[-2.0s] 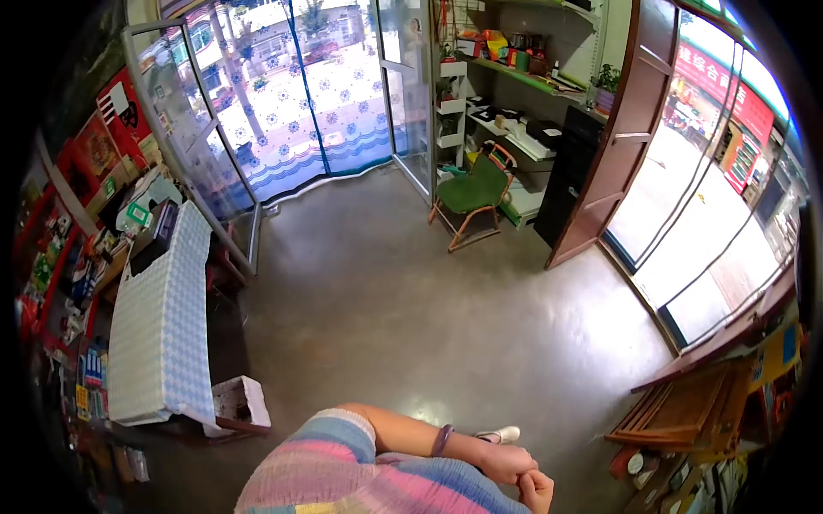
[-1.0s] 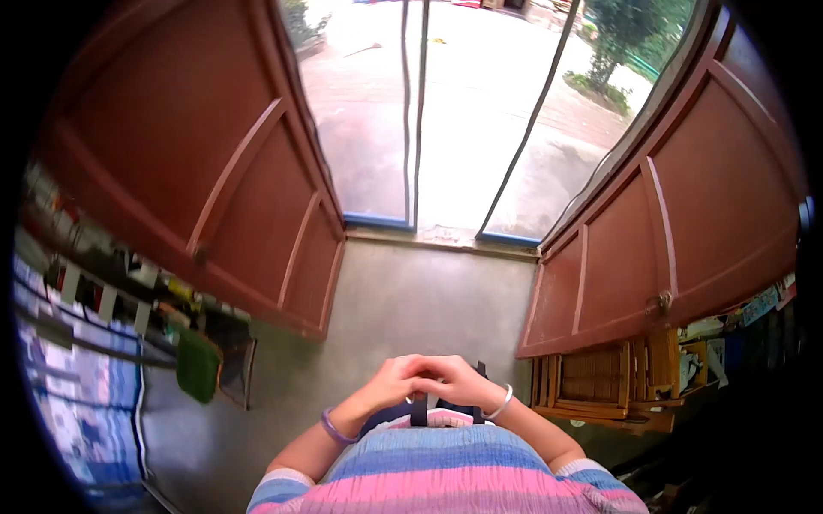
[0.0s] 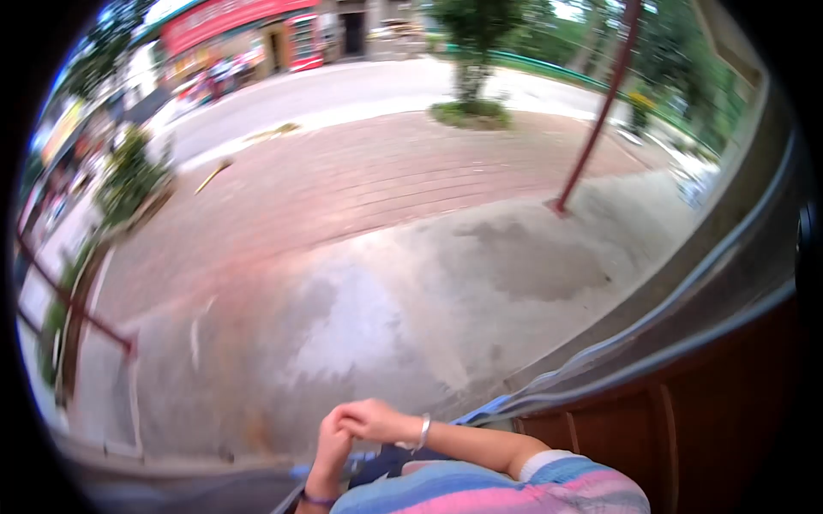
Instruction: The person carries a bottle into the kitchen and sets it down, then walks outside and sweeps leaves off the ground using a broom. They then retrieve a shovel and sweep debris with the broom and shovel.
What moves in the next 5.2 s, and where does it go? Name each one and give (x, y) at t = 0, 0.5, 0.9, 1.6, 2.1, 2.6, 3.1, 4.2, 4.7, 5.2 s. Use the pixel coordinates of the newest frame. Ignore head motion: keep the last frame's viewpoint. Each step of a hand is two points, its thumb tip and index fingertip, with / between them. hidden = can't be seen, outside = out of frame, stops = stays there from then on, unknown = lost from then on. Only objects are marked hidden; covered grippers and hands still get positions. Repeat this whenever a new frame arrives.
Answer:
left hand: (353, 424)/(361, 413) (300, 283)/(303, 280) (262, 229)/(264, 225) (237, 167)/(239, 169) (209, 154)/(210, 153) (209, 134)/(210, 135) (187, 137)/(189, 136) (179, 136)/(179, 137) (180, 144)/(180, 146) (189, 161)/(189, 161)
right hand: (343, 421)/(339, 420) (291, 275)/(291, 281) (251, 223)/(254, 228) (231, 163)/(231, 165) (202, 148)/(202, 150) (207, 131)/(207, 133) (185, 134)/(184, 136) (176, 135)/(176, 135) (178, 144)/(178, 145) (200, 168)/(201, 169)

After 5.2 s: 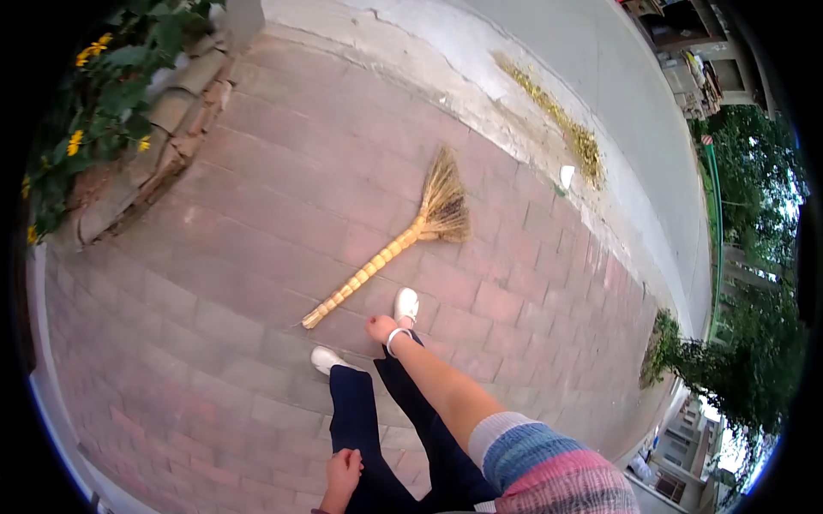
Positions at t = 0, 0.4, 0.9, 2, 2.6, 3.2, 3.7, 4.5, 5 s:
straw broom: (396, 247) (395, 247) (416, 245) (597, 74) (555, 18) (585, 56) (575, 39) (598, 45) (589, 16)
pile of dry leaves: (568, 126) (568, 126) (568, 126) (568, 126) (568, 126) (620, 63) (578, 143) stops
left hand: (358, 454)/(357, 460) (357, 430)/(355, 433) (359, 419)/(356, 426) (361, 31)/(361, 38) outside outside outside outside outside
right hand: (367, 323)/(370, 325) (343, 276)/(354, 270) (365, 292)/(377, 278) (626, 91)/(619, 93) (563, 19)/(560, 22) (589, 47)/(587, 58) (583, 41)/(577, 49) (598, 38)/(595, 42) (593, 17)/(590, 17)

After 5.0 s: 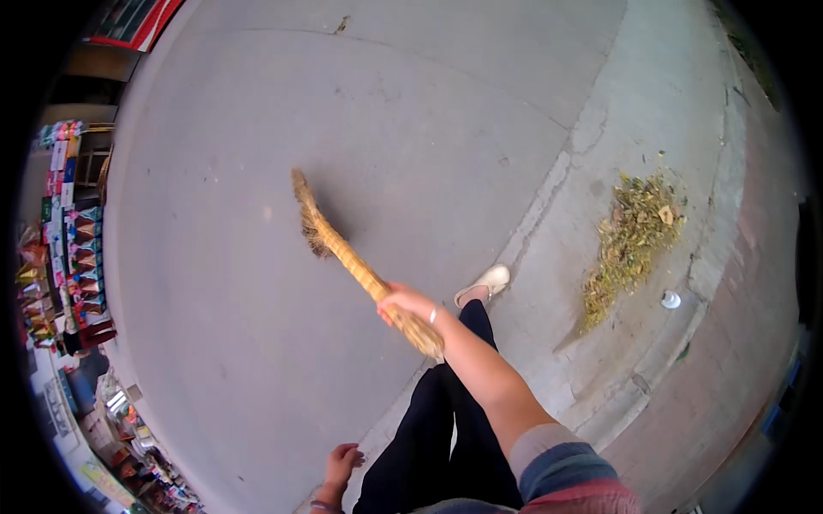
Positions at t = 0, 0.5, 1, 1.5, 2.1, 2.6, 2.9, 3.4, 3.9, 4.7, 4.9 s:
straw broom: (351, 260) (615, 154) (532, 68) (673, 138) (648, 410) (705, 334) (705, 403) (727, 345) (699, 390) (662, 340) (709, 247)
pile of dry leaves: (634, 238) (634, 238) (634, 238) (634, 238) (634, 238) (634, 238) (634, 238) (634, 238) (634, 238) (654, 243) (676, 220)
crushed white paper cup: (670, 299) (670, 299) (670, 299) (670, 299) (670, 299) (720, 218) (693, 132) stops
left hand: (354, 449)/(358, 446) (378, 389)/(382, 388) (375, 239)/(379, 243) (426, 164)/(424, 172) (559, 187)/(547, 191) (633, 205)/(619, 206) (646, 204)/(629, 201) (664, 221)/(650, 218) (662, 227)/(644, 220) (641, 207)/(630, 209) (629, 174)/(620, 178)
right hand: (385, 302)/(379, 291) (601, 219)/(598, 221) (561, 113)/(554, 117) (674, 220)/(679, 208) (637, 402)/(637, 402) (687, 370)/(680, 369) (687, 407)/(684, 410) (707, 386)/(703, 383) (689, 379)/(685, 382) (655, 316)/(652, 317) (704, 221)/(700, 219)

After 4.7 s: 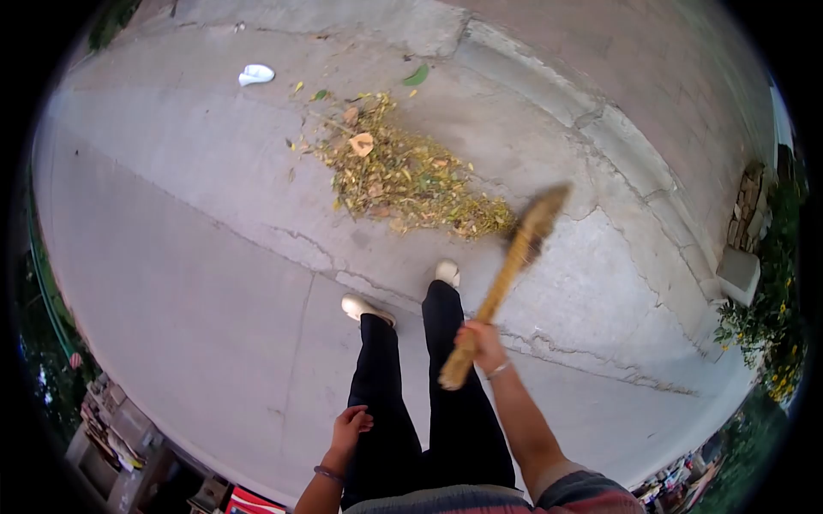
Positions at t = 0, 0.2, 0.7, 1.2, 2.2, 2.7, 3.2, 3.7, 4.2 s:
straw broom: (507, 276) (374, 244) (252, 228) (338, 318) (144, 177) (175, 128) (292, 103) (206, 71) (115, 122)
pile of dry leaves: (401, 177) (364, 162) (238, 155) (201, 180) (154, 132) (177, 122) (187, 114) (187, 114) (148, 122)
crushed white paper cup: (256, 75) (256, 75) (256, 75) (256, 75) (256, 75) (205, 74) (161, 109) stops
left hand: (362, 413)/(365, 409) (342, 419)/(347, 415) (322, 424)/(327, 419) (295, 419)/(300, 415) (255, 382)/(262, 378) (241, 362)/(250, 359) (238, 359)/(247, 357) (192, 344)/(199, 342) (141, 300)/(148, 298)
right hand: (467, 322)/(468, 324) (343, 317)/(344, 317) (269, 303)/(276, 302) (333, 348)/(335, 353) (143, 224)/(150, 226) (175, 169)/(181, 168) (273, 156)/(278, 165) (194, 134)/(204, 134) (111, 149)/(115, 151)

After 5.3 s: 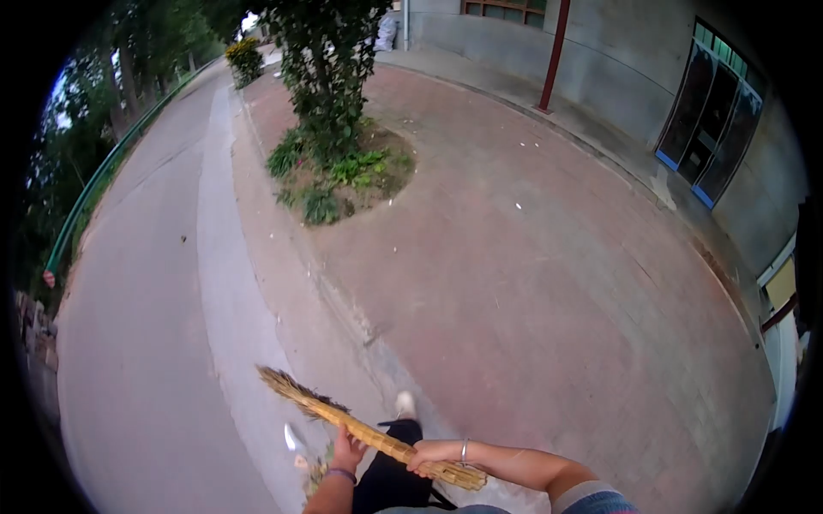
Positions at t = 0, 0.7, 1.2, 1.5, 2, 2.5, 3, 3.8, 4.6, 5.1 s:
straw broom: (360, 430) (523, 198) (515, 109) (514, 93) (527, 87) (501, 63) (486, 55) (434, 34) (394, 30) (375, 28)
left hand: (340, 424)/(352, 424) (397, 248)/(396, 250) (446, 160)/(445, 165) (439, 151)/(437, 154) (454, 95)/(453, 99) (455, 94)/(453, 97) (445, 68)/(444, 70) (427, 50)/(426, 52) (399, 34)/(400, 35) (386, 28)/(385, 29)
right hand: (408, 470)/(416, 472) (528, 213)/(528, 219) (525, 117)/(525, 120) (521, 96)/(520, 99) (527, 87)/(526, 90) (505, 65)/(505, 67) (490, 56)/(490, 57) (444, 34)/(444, 36) (413, 26)/(410, 29) (391, 28)/(389, 30)

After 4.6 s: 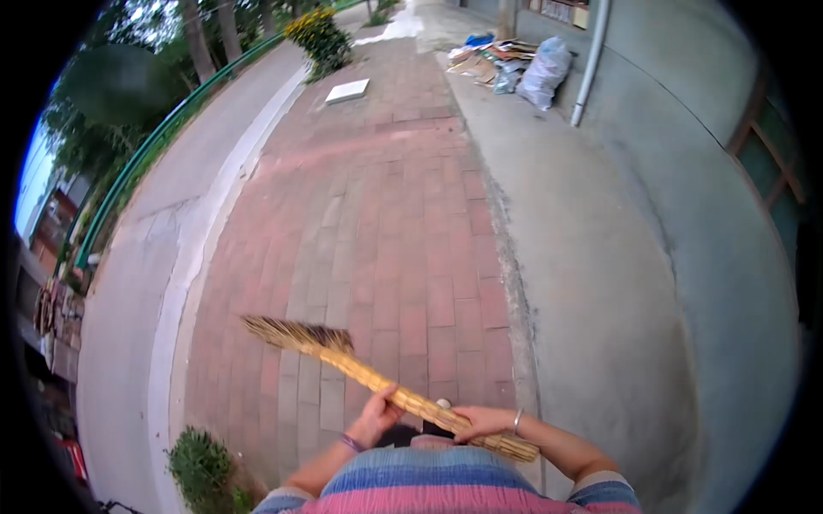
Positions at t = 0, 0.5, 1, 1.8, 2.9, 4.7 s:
straw broom: (363, 374) (363, 195) (467, 104) (479, 78) (532, 65) (526, 52)
long-handled shovel: hidden (513, 30) (513, 30) (513, 30) (513, 30) outside
left hand: (392, 386)/(398, 386) (419, 211)/(416, 210) (499, 128)/(499, 132) (501, 85)/(504, 89) (493, 39)/(494, 41) outside
right hand: (456, 441)/(444, 421) (437, 227)/(438, 217) (502, 136)/(503, 136) (509, 87)/(511, 90) (533, 64)/(535, 65) (527, 51)/(527, 53)

